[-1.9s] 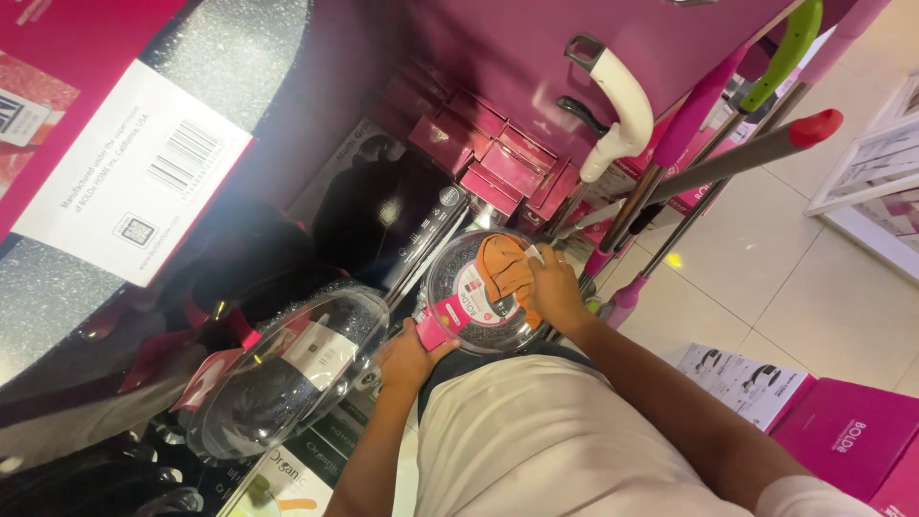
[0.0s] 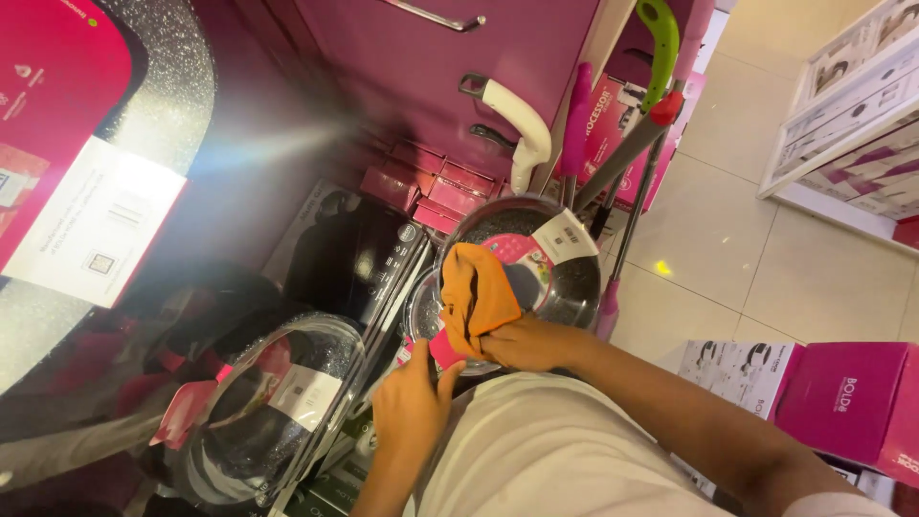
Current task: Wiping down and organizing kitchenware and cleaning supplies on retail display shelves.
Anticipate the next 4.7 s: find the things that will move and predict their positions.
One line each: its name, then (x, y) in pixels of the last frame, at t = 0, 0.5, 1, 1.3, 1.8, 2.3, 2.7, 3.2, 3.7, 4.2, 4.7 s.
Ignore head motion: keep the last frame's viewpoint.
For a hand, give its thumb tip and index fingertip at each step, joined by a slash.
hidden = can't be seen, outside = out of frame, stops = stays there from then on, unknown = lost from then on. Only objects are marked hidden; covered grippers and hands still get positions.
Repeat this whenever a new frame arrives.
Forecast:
orange cleaning cloth: (477, 294) (510, 305) (583, 295) (580, 311) (547, 202) (474, 285) (539, 281) (587, 256) (499, 269) (469, 255) (469, 252)
speckled saucepan with grey handle and pink label: (523, 269) (550, 273) (531, 279) (542, 305) (540, 298) (516, 314) (501, 263) (499, 274) (482, 311) (483, 297) (467, 284)
left hand: (461, 362)/(427, 357) (460, 352)/(449, 335) (552, 378)/(475, 331) (543, 329)/(492, 270) (543, 298)/(473, 290) (521, 261)/(480, 288) (459, 216)/(441, 267) (469, 243)/(447, 286) (477, 241)/(477, 236) (462, 186)/(488, 198) (468, 159)/(481, 148)
right hand: (465, 325)/(474, 315) (497, 350)/(503, 352) (557, 315)/(589, 331) (556, 311)/(590, 335) (641, 165)/(576, 195) (543, 274)/(504, 217) (532, 345)/(543, 245) (520, 315)/(511, 288) (484, 227)/(464, 191) (464, 233)/(463, 190) (473, 221)/(466, 187)

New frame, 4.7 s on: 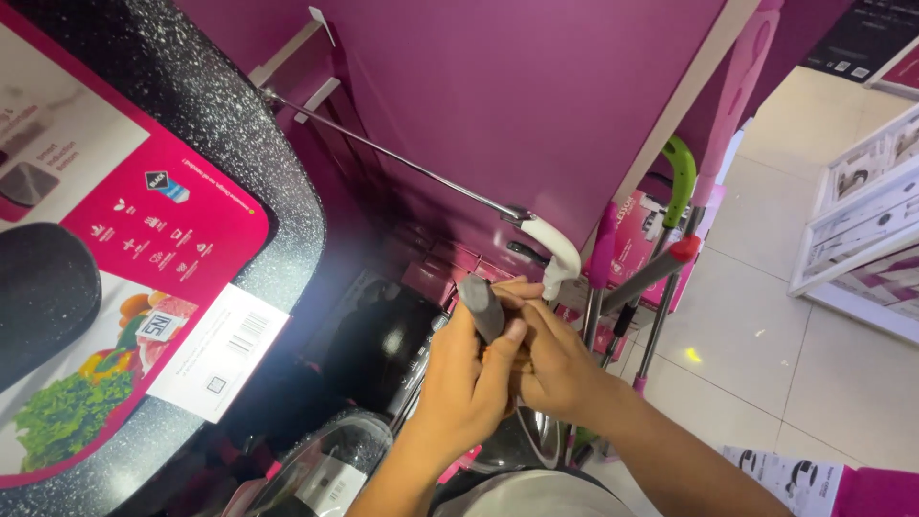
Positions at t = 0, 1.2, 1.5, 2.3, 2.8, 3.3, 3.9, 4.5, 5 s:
orange cleaning cloth: (505, 376) (333, 130) (260, 95) (382, 138) (626, 238) (561, 285) (500, 281) (452, 277) (502, 369)
speckled saucepan with grey handle and pink label: (505, 416) (470, 338) (461, 340) (444, 316) (482, 311) (508, 335) (428, 291) (383, 243) (385, 255)
left hand: (515, 323)/(525, 306) (451, 306)/(467, 316) (441, 276)/(463, 295) (425, 210)/(441, 225) (533, 285)/(531, 270) (519, 218)/(517, 203) (404, 151)/(400, 152) (337, 130)/(323, 125) (456, 257)/(432, 230)
right hand: (510, 347)/(506, 317) (336, 97)/(289, 87) (321, 95)/(236, 86) (444, 147)/(428, 160) (746, 219)/(698, 237) (569, 275)/(552, 238) (467, 266)/(450, 225) (470, 247)/(448, 239) (516, 338)/(500, 330)

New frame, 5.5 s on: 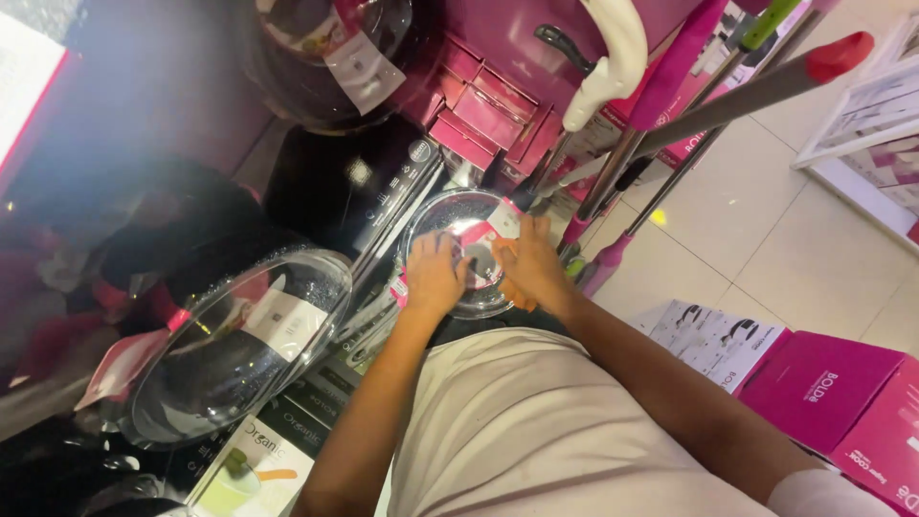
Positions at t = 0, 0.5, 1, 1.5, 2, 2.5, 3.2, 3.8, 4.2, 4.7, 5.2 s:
orange cleaning cloth: (511, 284) (532, 270) (597, 254) (633, 267) (491, 263) (512, 243) (598, 267) (615, 275) (598, 251) (588, 237) (619, 215)
speckled pan with clear cover and pink label: (467, 254) (470, 258) (488, 264) (531, 268) (520, 241) (539, 248) (593, 378) (629, 404) (632, 448) (511, 185) (496, 184)
left hand: (470, 259)/(455, 239) (460, 296)/(447, 275) (474, 236)/(469, 203) (460, 193)/(475, 175) (416, 191)/(414, 168) (417, 197)/(425, 174) (514, 253)/(508, 284) (555, 271)/(536, 313) (494, 283)/(488, 324) (358, 149)/(368, 176) (364, 146)/(370, 135)
right hand: (504, 251)/(516, 220) (524, 247)/(529, 227) (535, 244)/(532, 216) (615, 260)/(633, 232) (480, 276)/(487, 248) (513, 252)/(504, 217) (598, 242)/(519, 207) (666, 328)/(561, 232) (560, 271)/(536, 264) (557, 279)/(569, 309) (560, 251)/(597, 285)

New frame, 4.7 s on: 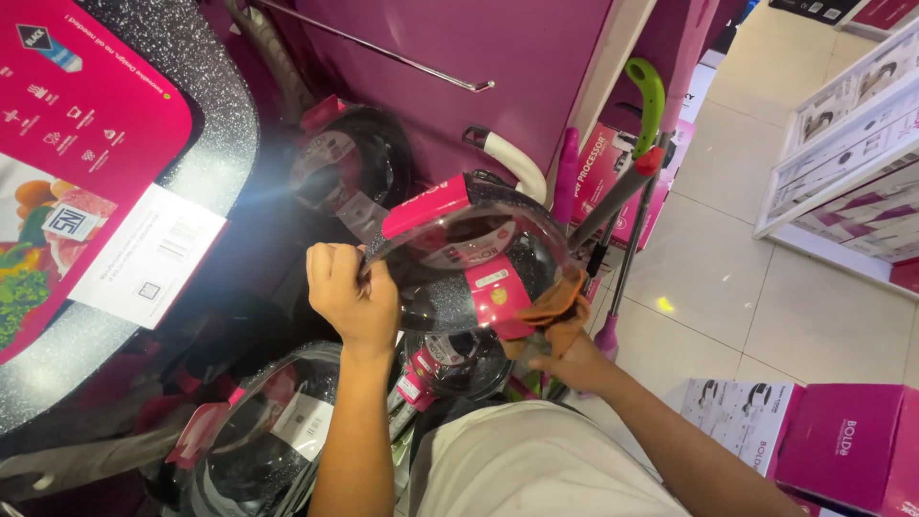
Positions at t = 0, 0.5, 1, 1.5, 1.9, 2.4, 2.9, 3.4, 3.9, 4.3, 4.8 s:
orange cleaning cloth: (554, 304) (565, 278) (571, 332) (533, 195) (494, 229) (557, 238) (477, 303) (562, 328) (556, 238) (503, 176) (405, 146)
speckled pan with clear cover and pink label: (467, 261) (451, 260) (431, 271) (498, 297) (494, 321) (484, 294) (458, 303) (457, 301) (468, 330) (461, 305) (403, 264)
left hand: (358, 251)/(366, 266) (363, 251)/(367, 244) (352, 256)/(351, 248) (428, 259)/(432, 236) (459, 262)/(471, 232) (421, 256)/(416, 243) (380, 271)/(381, 264) (368, 319)/(366, 295) (452, 381)/(403, 343) (461, 350)/(402, 312) (418, 309)/(360, 291)
right hand: (537, 344)/(554, 370) (526, 314)/(564, 338) (588, 369)/(609, 378) (534, 241)/(560, 257) (518, 254)/(529, 259) (540, 285)/(542, 283) (497, 360)/(511, 352) (593, 255)/(584, 287) (513, 243)/(516, 256) (467, 203)/(483, 218) (391, 171)/(408, 200)

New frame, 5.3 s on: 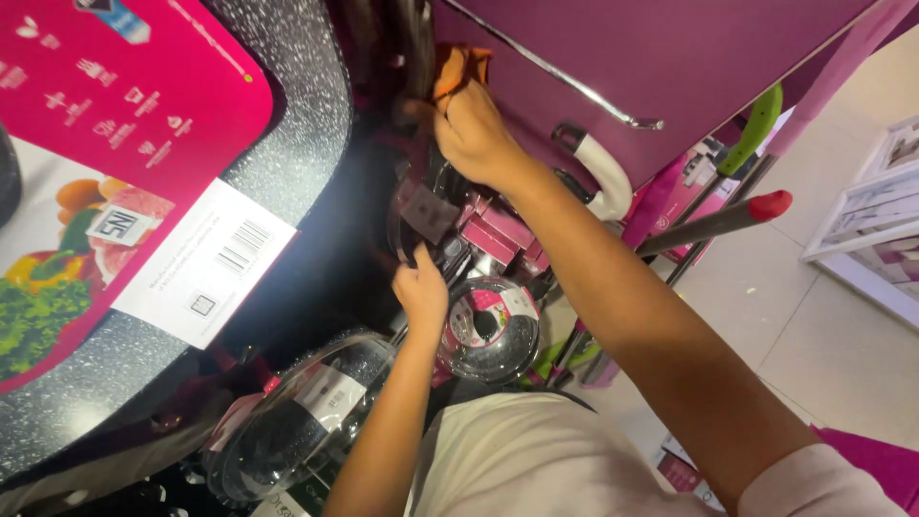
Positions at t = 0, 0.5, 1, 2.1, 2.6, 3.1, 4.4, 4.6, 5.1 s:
orange cleaning cloth: (459, 69) (529, 185) (541, 274) (543, 356) (588, 437) (656, 458) (709, 332) (674, 332) (654, 310)
speckled pan with clear cover and pink label: (428, 201) (449, 187) stops
small speckled pan with pink label: (485, 327) (485, 327) (486, 328) (486, 325) (491, 329) (488, 334) (503, 349) stops
dark speckled frying pan with grey handle: hidden hidden hidden hidden (548, 388) (611, 402) (619, 345) (621, 367) (611, 360)
left hand: (425, 243)/(433, 269) (460, 347)/(430, 326) (444, 349)/(425, 351) (445, 360)/(434, 367) (449, 363)/(443, 374) (449, 366)/(440, 383) (509, 327)/(534, 352) (545, 334)/(565, 360) (502, 312)/(520, 354)
right hand: (442, 97)/(422, 82) (564, 204)/(538, 193) (575, 302)/(564, 333) (517, 345)/(522, 344) (586, 419)/(598, 423) (648, 453)/(655, 469) (675, 347)/(663, 371) (642, 323)/(626, 314) (592, 356)/(593, 343)

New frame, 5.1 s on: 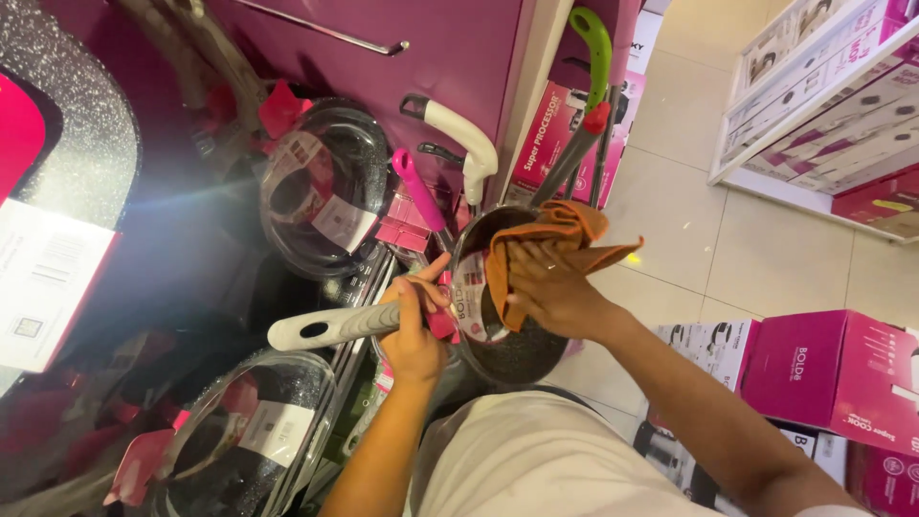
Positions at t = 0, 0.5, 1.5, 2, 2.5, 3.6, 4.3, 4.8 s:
orange cleaning cloth: (546, 244) (502, 342) (524, 295) (517, 293) (498, 291) (487, 313) (495, 209) (458, 203)
dark speckled frying pan with grey handle: (510, 296) (504, 297) (472, 349) (495, 361) (490, 348) (453, 361) (418, 305) (375, 287)
left hand: (396, 281)/(430, 318) (404, 265)/(425, 307) (491, 249)/(471, 289) (477, 364)/(453, 353) (456, 344)/(437, 351) (465, 221)/(466, 244) (494, 104)/(457, 109) (418, 88)/(394, 102)
right hand: (504, 303)/(506, 293) (512, 341)/(525, 357) (514, 319)/(506, 291) (500, 312)/(483, 304) (472, 284)/(443, 267) (465, 324)/(472, 282) (469, 217)/(484, 223) (443, 208)/(443, 205)

